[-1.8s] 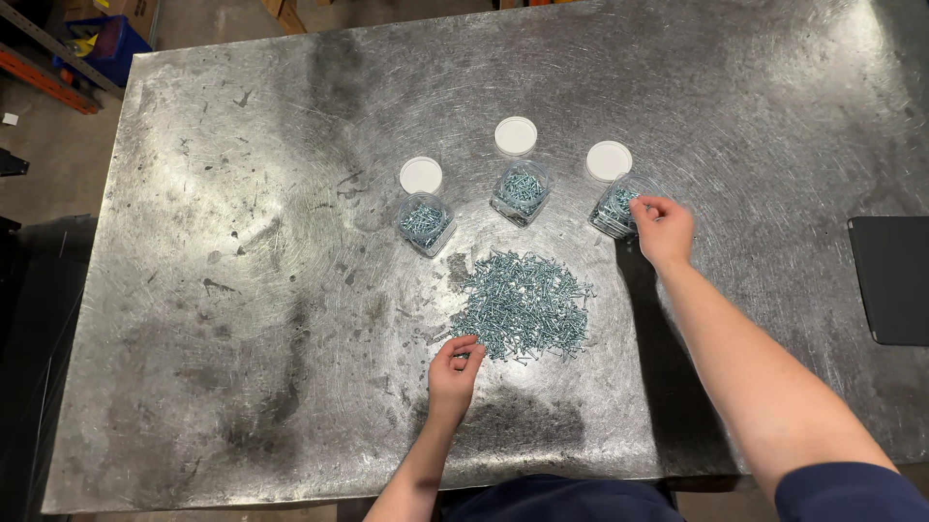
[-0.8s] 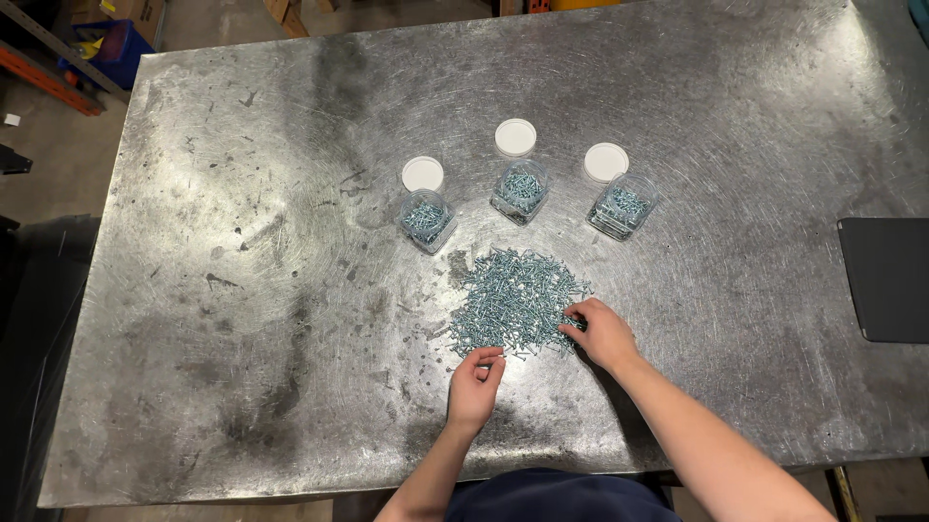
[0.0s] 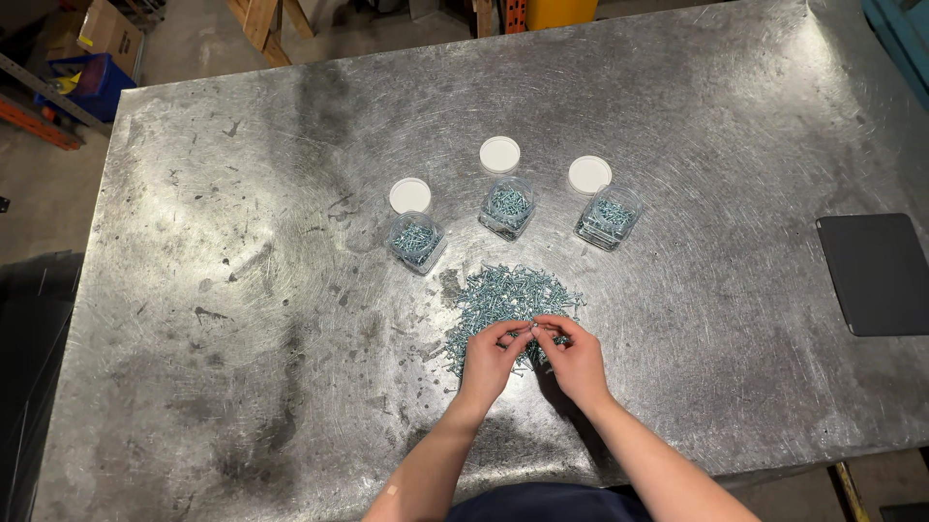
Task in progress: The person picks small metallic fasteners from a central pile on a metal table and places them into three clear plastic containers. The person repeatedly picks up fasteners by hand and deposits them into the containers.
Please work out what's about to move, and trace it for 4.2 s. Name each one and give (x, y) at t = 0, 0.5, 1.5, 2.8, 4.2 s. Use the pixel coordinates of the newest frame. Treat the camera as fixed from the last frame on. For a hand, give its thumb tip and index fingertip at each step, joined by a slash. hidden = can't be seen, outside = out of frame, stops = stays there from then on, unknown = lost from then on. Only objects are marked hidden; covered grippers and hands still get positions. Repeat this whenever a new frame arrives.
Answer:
left hand: (529, 334)/(529, 323) (524, 320)/(524, 307) (525, 315)/(523, 307) (473, 368)/(476, 357) (487, 370)/(491, 360)
right hand: (535, 332)/(533, 319) (531, 328)/(534, 305) (537, 322)/(540, 293) (570, 321)/(566, 314) (630, 234)/(632, 229)

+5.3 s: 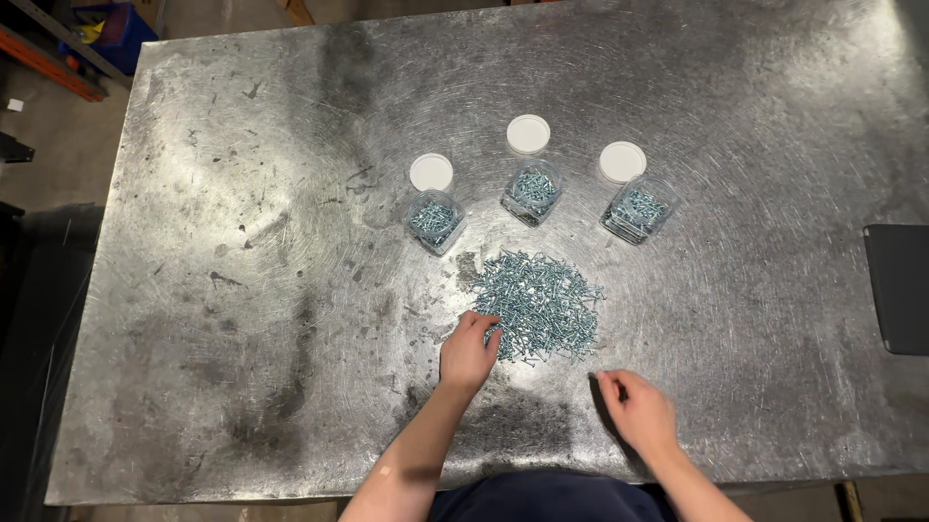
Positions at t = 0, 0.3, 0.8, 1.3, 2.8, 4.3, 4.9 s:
small metal screw: hidden hidden hidden (507, 315) (539, 315) (550, 323) (653, 199)
left hand: (500, 329)/(498, 320) (518, 328)/(514, 316) (521, 326)/(517, 319) (508, 320)/(507, 314) (538, 322)/(537, 314) (558, 354)/(548, 329) (517, 353)/(503, 321)
right hand: (599, 379)/(601, 381) (605, 391)/(608, 399) (608, 393)/(611, 399) (581, 370)/(581, 373) (540, 329)/(539, 319) (554, 329)/(554, 320) (654, 200)/(658, 195)

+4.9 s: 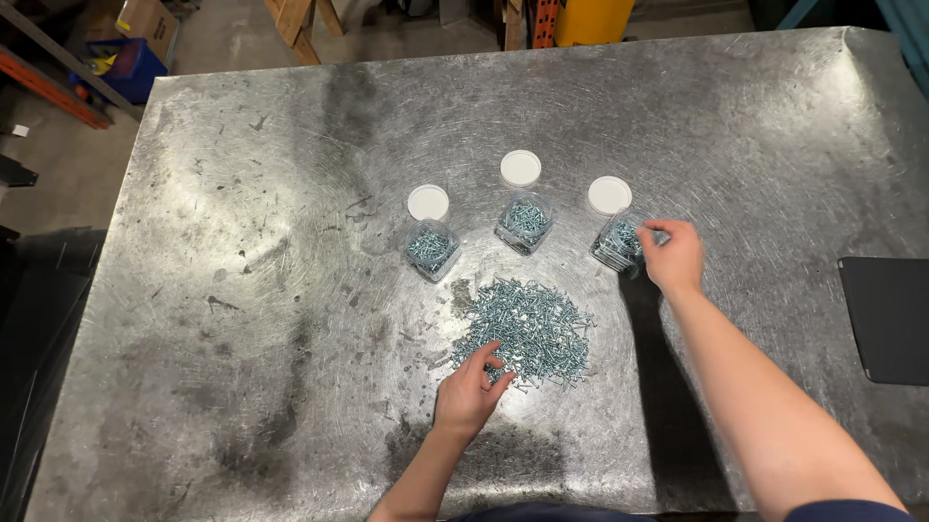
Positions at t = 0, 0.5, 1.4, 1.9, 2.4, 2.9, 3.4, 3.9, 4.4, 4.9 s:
small metal screw: hidden hidden (562, 347) (541, 334) (537, 328) (539, 325) (540, 332) (638, 234) hidden hidden
left hand: (512, 376)/(498, 345) (511, 380)/(503, 357) (521, 381)/(518, 367) (542, 342)/(539, 330) (537, 332)/(534, 325) (538, 330)/(538, 324) (541, 342)/(540, 329) (500, 373)/(503, 360) (497, 386)/(500, 374) (510, 405)/(517, 394)
right hand: (641, 229)/(645, 224) (559, 344)/(563, 333) (563, 352)/(560, 348) (547, 340)/(540, 332) (544, 339)/(537, 326) (542, 338)/(539, 324) (543, 341)/(543, 333) (641, 235)/(640, 236) (589, 313)/(587, 307) (563, 362)/(567, 354)

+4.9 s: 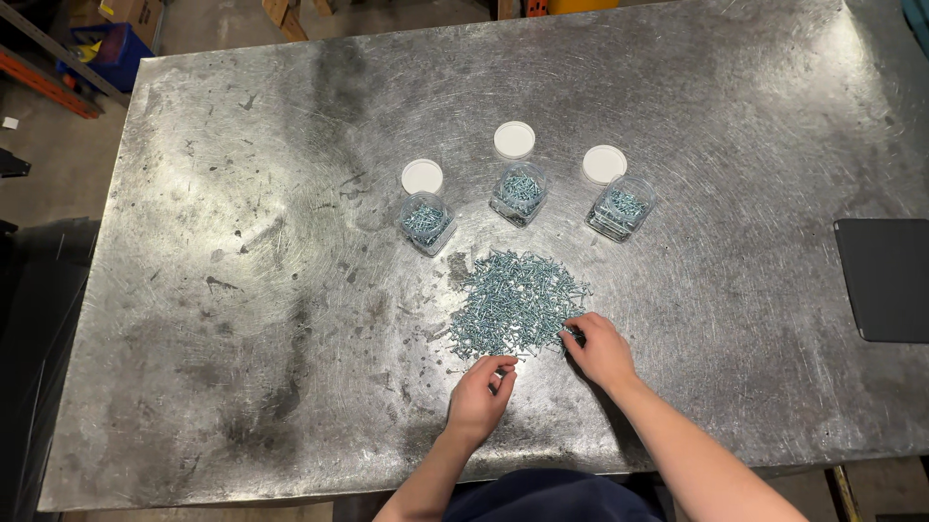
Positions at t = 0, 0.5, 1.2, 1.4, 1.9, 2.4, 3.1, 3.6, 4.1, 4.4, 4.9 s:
small metal screw: hidden (579, 327) (542, 331) (529, 305) (530, 295) (530, 295) (585, 284) (639, 203) hidden hidden hidden
left hand: (510, 375)/(517, 364) (527, 370)/(532, 361) (530, 328)/(528, 322) (527, 312)/(528, 306) (524, 299)/(531, 293) (526, 297)/(527, 293) (527, 333)/(530, 321) (487, 356)/(491, 348) (495, 369)/(499, 360) (485, 378)/(489, 372) (473, 383)/(479, 376)
right hand: (562, 333)/(566, 326) (579, 332)/(580, 323) (546, 341)/(542, 326) (530, 335)/(532, 309) (528, 328)/(532, 297) (534, 327)/(536, 301) (585, 287)/(585, 279) (643, 203)/(643, 207) (533, 299)/(530, 289) (524, 298)/(517, 290) (526, 299)/(527, 302)

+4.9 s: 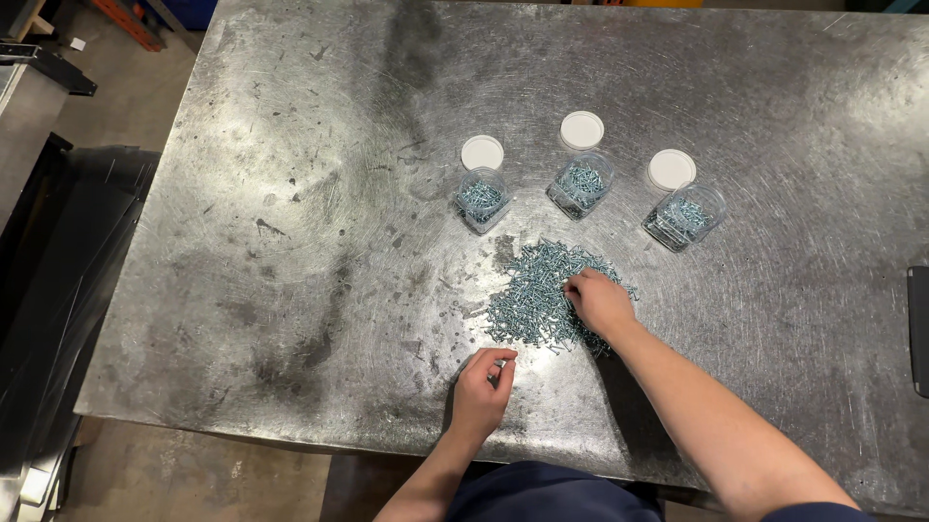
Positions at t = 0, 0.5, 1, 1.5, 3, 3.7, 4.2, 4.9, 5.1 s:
small metal screw: hidden (570, 314) (573, 328) (581, 289) (589, 284) (590, 306) (620, 294) hidden hidden
left hand: (510, 365)/(517, 360) (546, 353)/(547, 340) (576, 332)/(577, 323) (589, 293)/(581, 291) (587, 287)/(591, 282) (588, 307)/(592, 298) (561, 325)/(558, 308) (548, 348)/(549, 336) (550, 338)/(555, 323)
right hand: (569, 292)/(569, 296) (570, 319)/(571, 312) (576, 332)/(568, 325) (571, 311)/(582, 295) (581, 306)/(587, 288) (589, 310)/(584, 312) (619, 295)/(619, 296) (574, 302)/(574, 300) (577, 313)/(570, 309)

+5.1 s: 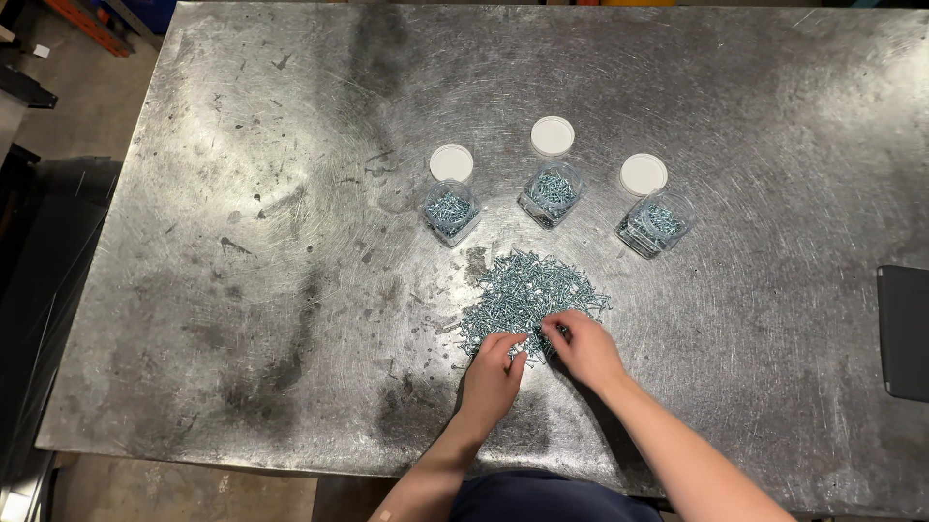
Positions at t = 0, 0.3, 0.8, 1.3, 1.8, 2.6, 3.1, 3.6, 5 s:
small metal screw: (544, 323) (550, 343) (565, 302) (567, 302) (560, 331) (660, 212) hidden hidden hidden
left hand: (520, 355)/(525, 339) (544, 348)/(548, 344) (561, 308)/(566, 296) (561, 304)/(567, 295) (563, 350)/(560, 339) (520, 367)/(513, 349) (528, 313)/(529, 302) (535, 291)/(539, 286) (527, 323)/(530, 317)
right hand: (548, 328)/(542, 323) (554, 350)/(554, 339) (567, 330)/(577, 306) (570, 328)/(578, 306) (560, 340)/(558, 330) (663, 214)/(665, 219) (616, 353)/(611, 357) (629, 405)/(620, 406) (536, 337)/(532, 319)

